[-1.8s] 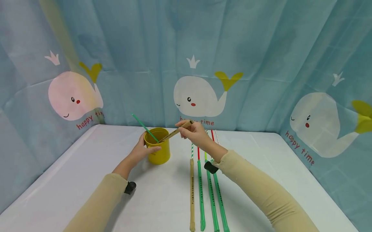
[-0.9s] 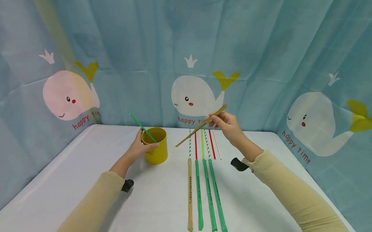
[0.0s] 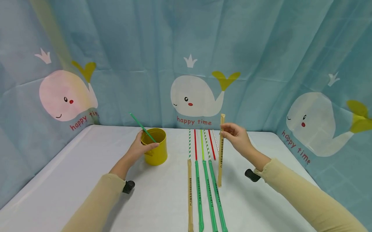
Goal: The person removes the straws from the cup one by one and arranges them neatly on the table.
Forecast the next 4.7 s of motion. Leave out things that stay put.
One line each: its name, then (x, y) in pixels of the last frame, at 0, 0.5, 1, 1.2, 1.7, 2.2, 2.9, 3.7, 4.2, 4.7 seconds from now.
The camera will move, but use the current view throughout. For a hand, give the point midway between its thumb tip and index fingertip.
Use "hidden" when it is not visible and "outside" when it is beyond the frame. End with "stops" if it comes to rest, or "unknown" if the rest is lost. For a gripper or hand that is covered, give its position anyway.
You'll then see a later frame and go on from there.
brown paper-wrapped straw: (221, 151) (225, 166) (226, 182) (225, 187) (226, 196) stops
right hand: (218, 131) (218, 146) (216, 162) (216, 168) (215, 178) (214, 177) (213, 177) (208, 158) (178, 133) (144, 124)

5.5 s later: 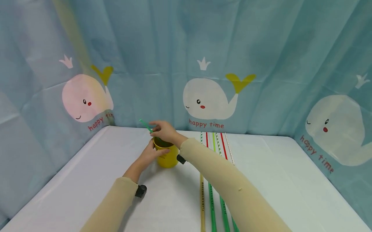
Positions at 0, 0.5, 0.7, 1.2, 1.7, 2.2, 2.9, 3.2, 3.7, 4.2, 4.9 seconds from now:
green paper-wrapped straw: (155, 135) (162, 129) (168, 128) (179, 122) (202, 116) (220, 129) (239, 146) (241, 157) (245, 172) (245, 188) (246, 201)
right hand: (145, 129) (151, 124) (158, 122) (172, 117) (197, 108) (219, 117) (235, 136) (237, 144) (238, 157) (236, 173) (235, 184)

